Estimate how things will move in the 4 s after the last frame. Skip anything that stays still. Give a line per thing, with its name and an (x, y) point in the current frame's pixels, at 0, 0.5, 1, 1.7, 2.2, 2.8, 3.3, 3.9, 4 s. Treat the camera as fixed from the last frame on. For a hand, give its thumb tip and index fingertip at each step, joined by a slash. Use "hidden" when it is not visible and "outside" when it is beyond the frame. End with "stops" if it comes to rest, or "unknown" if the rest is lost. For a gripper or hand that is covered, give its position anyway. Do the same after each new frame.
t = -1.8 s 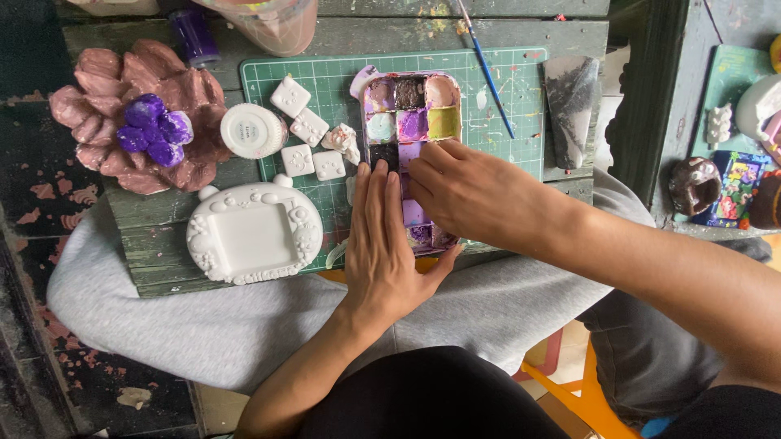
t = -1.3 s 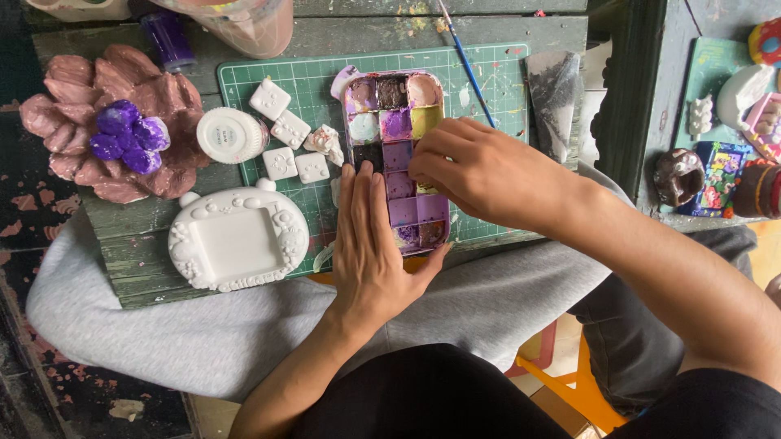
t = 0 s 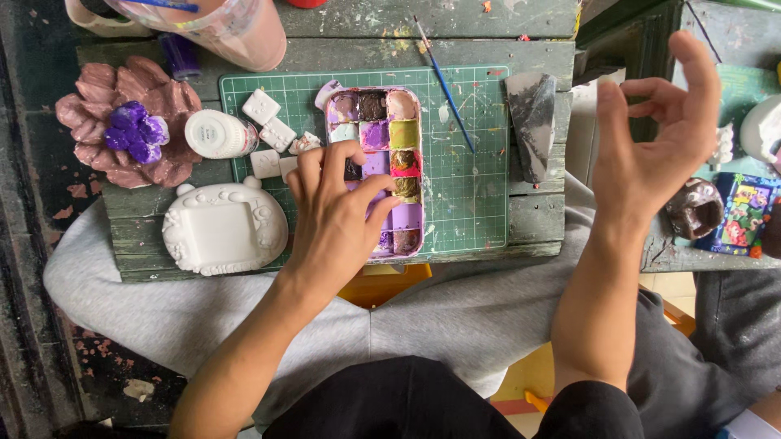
right hand: (606, 90)/(670, 43) (414, 197)/(400, 166) (412, 198)/(400, 168) (411, 196)/(404, 169) stops

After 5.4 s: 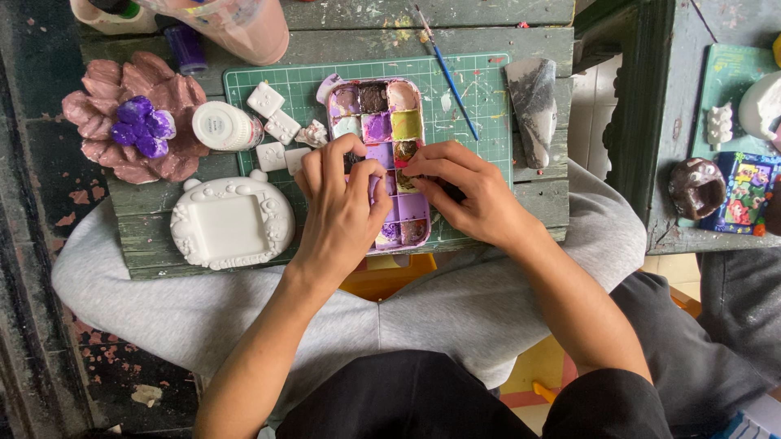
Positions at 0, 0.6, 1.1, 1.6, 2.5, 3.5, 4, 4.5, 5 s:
left hand: (381, 186)/(378, 174) (371, 179)/(369, 167) (401, 163)/(393, 157) (415, 216)/(418, 201) (381, 239)/(356, 167) (400, 263)/(351, 173) stops
right hand: (421, 186)/(410, 170) (418, 186)/(407, 167) (417, 177)/(417, 148) (435, 196)/(427, 192) (400, 193)/(393, 173) (376, 213)/(391, 174) (376, 219)/(378, 174) (389, 203)/(381, 170) (409, 196)/(381, 162)

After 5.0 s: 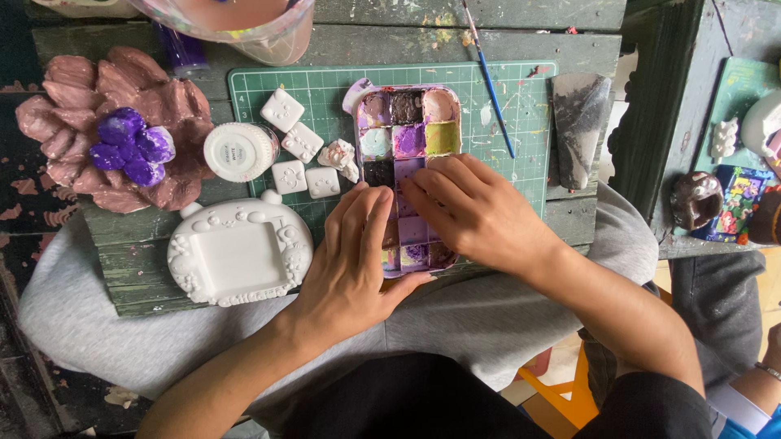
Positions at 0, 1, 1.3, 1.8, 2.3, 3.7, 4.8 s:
right hand: (436, 214)/(410, 178) (435, 207)/(412, 176) (419, 207)/(411, 179) (422, 203)/(412, 176) (428, 208)/(410, 178) (420, 194)/(427, 188) (421, 194)/(427, 186)

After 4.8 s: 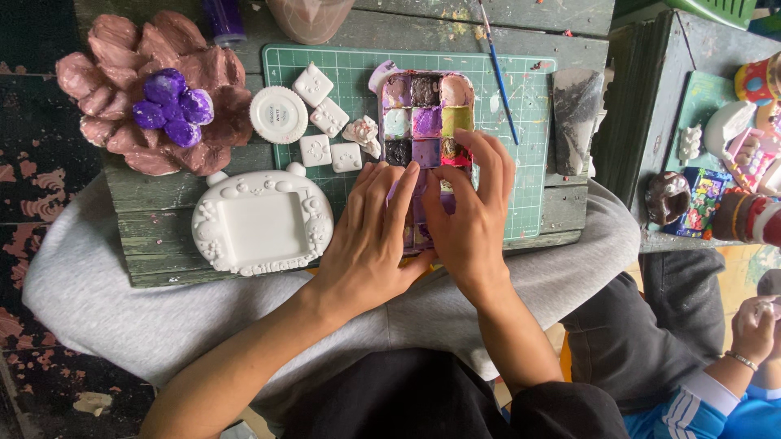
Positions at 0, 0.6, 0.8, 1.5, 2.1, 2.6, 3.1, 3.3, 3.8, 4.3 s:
left hand: (436, 257)/(411, 164) (441, 257)/(426, 177) (446, 257)/(429, 184) (445, 255)/(426, 184) (446, 257)/(425, 189) (445, 257)/(425, 187) (449, 254)/(428, 188) (455, 251)/(426, 189) (444, 199)/(437, 187) (525, 120)/(512, 87)
right hand: (430, 179)/(438, 170) (465, 181)/(469, 162) (461, 172)/(464, 149) (456, 178)/(450, 152) (455, 177)/(450, 154) (456, 176)/(451, 155) (456, 177)/(457, 153) (456, 178)/(462, 152) (466, 172)/(470, 153) (473, 174)/(481, 156)

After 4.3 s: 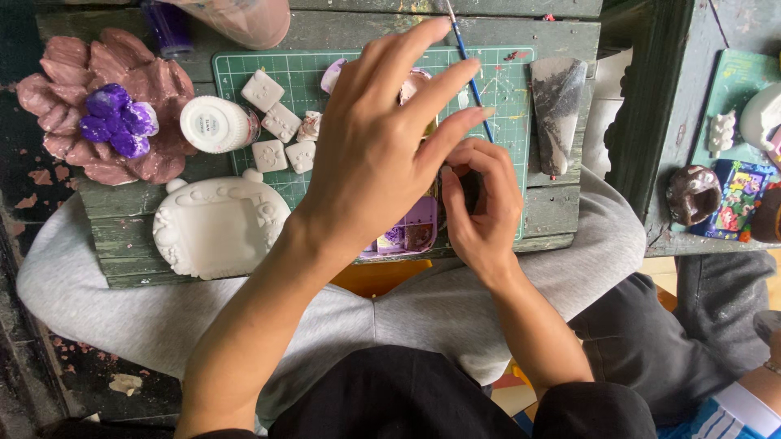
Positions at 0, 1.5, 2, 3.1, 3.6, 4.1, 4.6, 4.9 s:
crumpled paint-stained tissue: (310, 126) hidden (407, 205) (420, 267) (419, 251) (471, 139) (478, 133) (483, 130)
left hand: (478, 117)/(461, 82) (316, 152)/(330, 96) (401, 211)/(400, 180) (406, 260)/(409, 223) (401, 261)/(399, 219) (383, 238)/(372, 209) (441, 266)/(349, 131) (438, 272)/(350, 139)
right hand: (451, 173)/(455, 154) (427, 212)/(446, 190) (439, 242)/(468, 204) (423, 280)/(476, 244) (433, 258)/(454, 216) (462, 140)/(462, 118) (411, 142)/(401, 133) (405, 145)/(405, 134)

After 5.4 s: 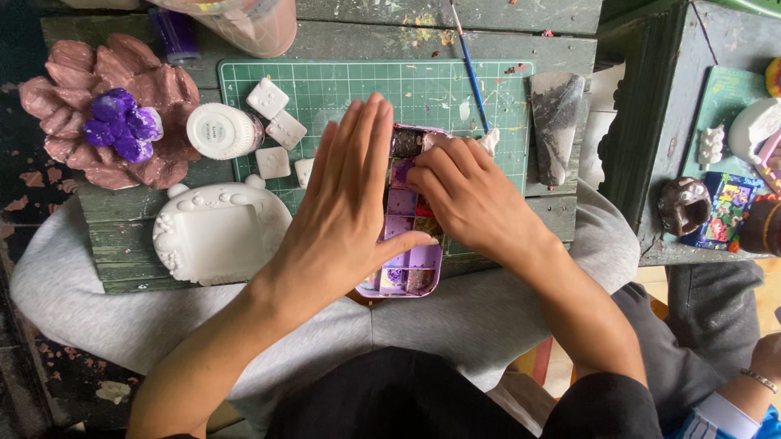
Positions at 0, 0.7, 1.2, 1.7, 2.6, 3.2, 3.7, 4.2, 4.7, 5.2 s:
left hand: (431, 246)/(377, 113) (402, 236)/(391, 93) (401, 234)/(383, 93) (400, 233)/(386, 97) (404, 235)/(386, 96) (404, 236)/(388, 101) (405, 234)/(385, 96) (399, 230)/(385, 97) (402, 235)/(389, 101) (398, 235)/(393, 125)
right hand: (429, 199)/(415, 172) (418, 186)/(412, 166) (408, 201)/(406, 184) (403, 187)/(406, 173) (416, 198)/(409, 176) (409, 180)/(412, 167) (409, 194)/(407, 164) (422, 191)/(415, 171) (406, 179)/(402, 162) (419, 192)/(411, 163)

